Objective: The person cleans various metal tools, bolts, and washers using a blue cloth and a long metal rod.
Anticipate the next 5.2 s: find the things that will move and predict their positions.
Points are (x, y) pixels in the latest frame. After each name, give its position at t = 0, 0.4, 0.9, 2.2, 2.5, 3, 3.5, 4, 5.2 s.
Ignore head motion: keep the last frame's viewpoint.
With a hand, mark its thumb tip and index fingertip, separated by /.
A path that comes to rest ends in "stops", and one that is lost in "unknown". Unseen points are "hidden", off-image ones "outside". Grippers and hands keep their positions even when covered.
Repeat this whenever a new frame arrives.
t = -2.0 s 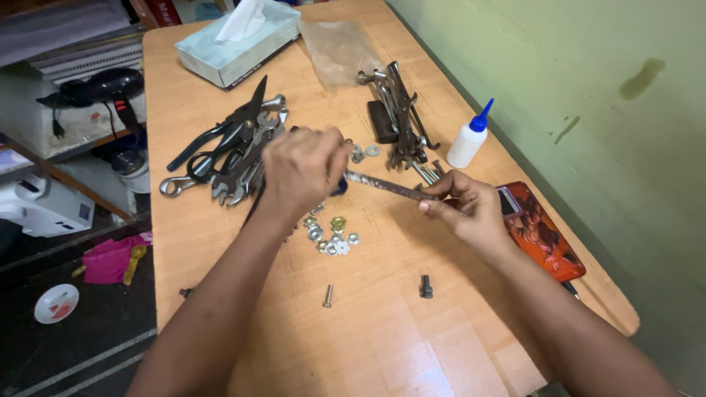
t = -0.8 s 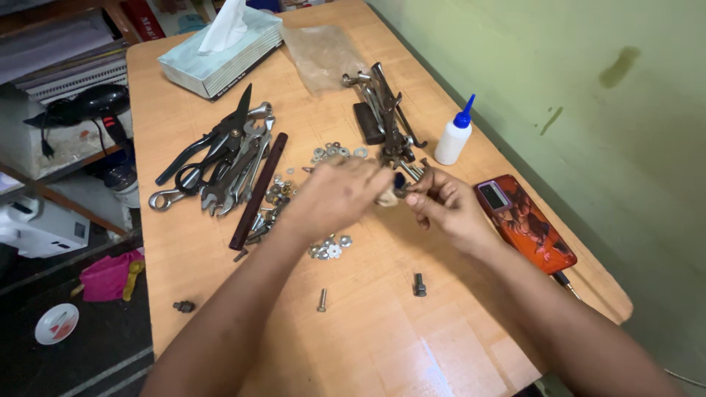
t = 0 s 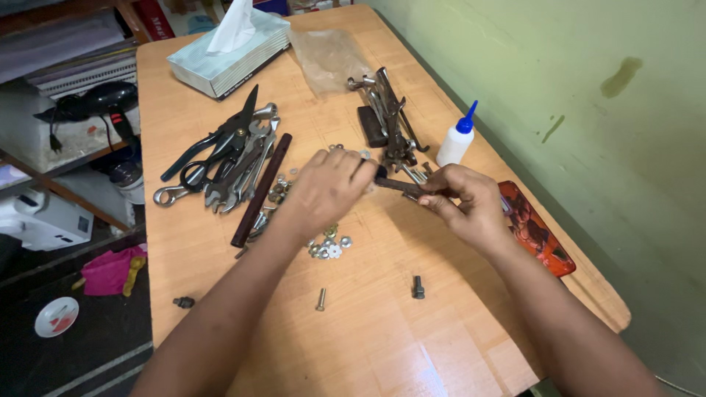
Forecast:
long rusty pointed metal rod: (388, 184) (388, 182) (386, 186) (372, 193) (369, 193) (354, 194) (352, 192) (353, 192) (351, 202)
dark blue and beige cloth: (366, 176) (355, 176) (353, 181) (354, 184) (352, 183) (391, 195) (396, 196) (372, 194) (390, 205)
left hand: (362, 183)/(368, 169) (358, 188)/(358, 172) (367, 191)/(355, 172) (365, 177)/(351, 168) (365, 173)/(349, 165) (396, 192)/(382, 184) (403, 188)/(388, 181) (386, 177)/(371, 171) (382, 189)/(376, 187)
right hand: (420, 199)/(428, 191) (422, 198)/(430, 189) (413, 200)/(423, 192) (402, 205)/(400, 198) (396, 212)/(396, 205) (396, 219)/(401, 213) (392, 221)/(401, 216) (394, 220)/(399, 209) (397, 207)/(391, 211)

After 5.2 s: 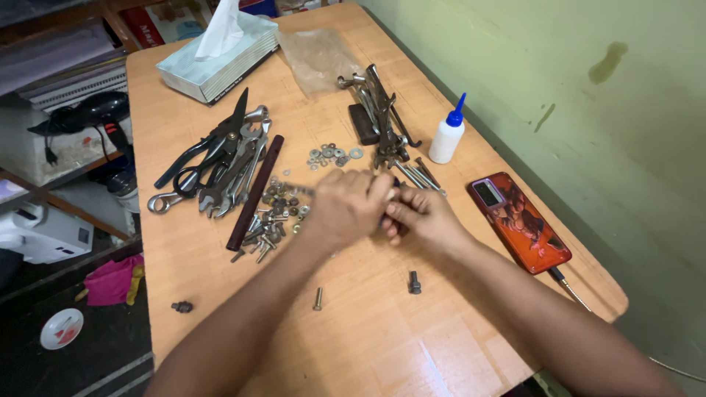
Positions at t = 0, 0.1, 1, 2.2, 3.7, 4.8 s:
long rusty pointed metal rod: (344, 202) (344, 192) (371, 187) (372, 192) stops
dark blue and beige cloth: (383, 203) (377, 194) (321, 165) (251, 163) stops
left hand: (374, 187)/(369, 186) (387, 183)/(376, 173) (322, 143)/(311, 139) (309, 173)/(315, 172) (334, 157)/(340, 149) (332, 164)/(334, 159)
right hand: (391, 204)/(385, 209) (392, 203)/(385, 207) (404, 203)/(405, 191) (402, 204)/(405, 195) (392, 214)/(408, 203) (389, 206)/(403, 204)

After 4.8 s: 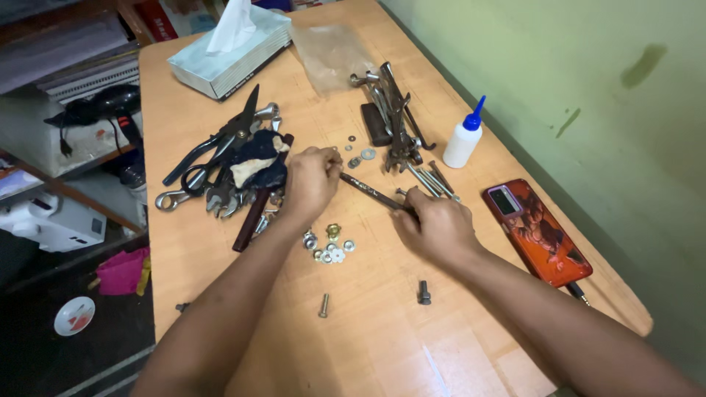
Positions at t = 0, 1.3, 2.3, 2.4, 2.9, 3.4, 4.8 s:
left hand: (339, 164)/(342, 159) (368, 187)/(371, 186) (341, 169)/(342, 167) (361, 182)/(363, 180) (349, 173)/(352, 170) (368, 192)/(371, 187) (343, 170)/(343, 170)

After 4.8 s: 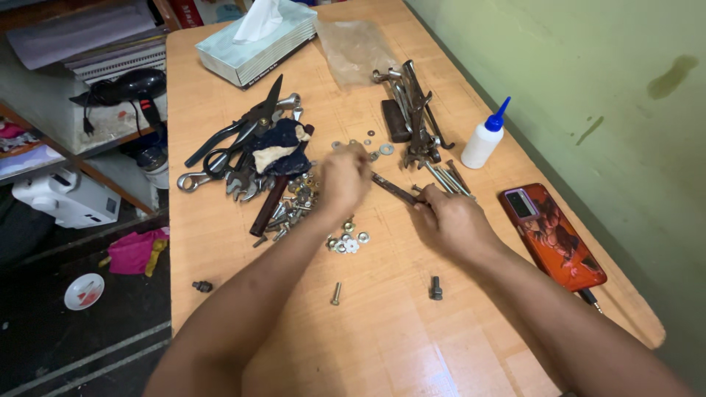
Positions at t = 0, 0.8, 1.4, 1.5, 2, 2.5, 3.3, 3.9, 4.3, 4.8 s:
left hand: (365, 162)/(365, 162) (372, 167)/(376, 165) (381, 174)/(382, 171) (357, 158)/(359, 157) (360, 162)/(360, 156) (360, 160)/(359, 159) (386, 176)/(387, 174) (374, 164)/(375, 163) (357, 155)/(355, 155) (356, 153)/(353, 152)
right hand: (415, 205)/(429, 206) (415, 205)/(427, 205) (417, 206)/(428, 204) (417, 207)/(429, 206) (419, 201)/(426, 203) (416, 207)/(429, 199) (419, 209)/(432, 202) (419, 209)/(431, 202) (421, 211)/(432, 206) (447, 182)/(462, 168)

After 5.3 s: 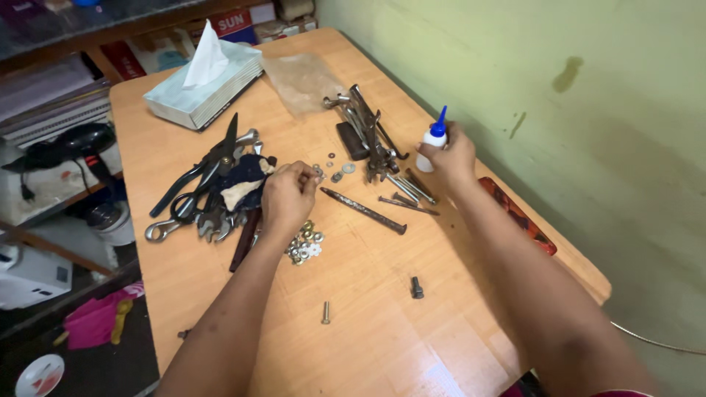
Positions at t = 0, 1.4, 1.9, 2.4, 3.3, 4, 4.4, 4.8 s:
white squeeze bottle with blue nozzle: (432, 146) (399, 190) (393, 175) (419, 153) stops
left hand: (317, 177)/(312, 175) (334, 197)/(334, 194) (340, 199)/(340, 196) (345, 198)/(344, 197) (339, 195)/(342, 193) (330, 188)/(329, 186) (353, 201)/(354, 200) (356, 203)/(360, 203)
right hand: (417, 148)/(438, 125) (394, 193)/(379, 184) (391, 191)/(385, 162) (411, 157)/(445, 129) (389, 219)/(399, 213) (392, 223)/(395, 211) stops

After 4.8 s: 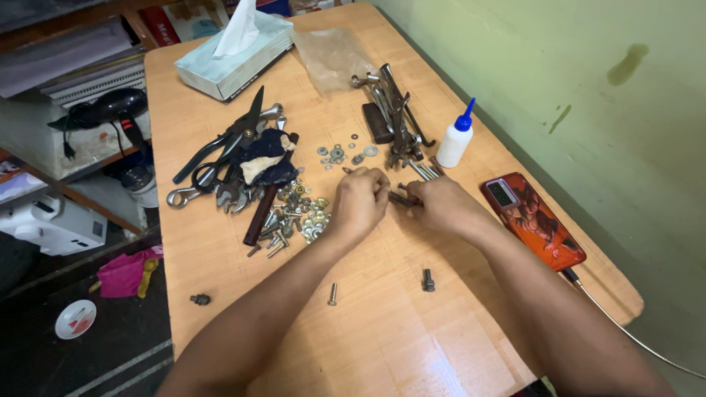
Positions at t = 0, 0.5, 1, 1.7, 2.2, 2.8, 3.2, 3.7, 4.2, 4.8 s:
left hand: (378, 188)/(382, 187) (360, 176)/(362, 173) (352, 170)/(351, 168) (352, 170)/(353, 168) (366, 187)/(371, 185) (360, 179)/(361, 177) (358, 173)/(357, 170) (363, 173)/(361, 170) (365, 177)/(366, 176) (358, 171)/(358, 169)

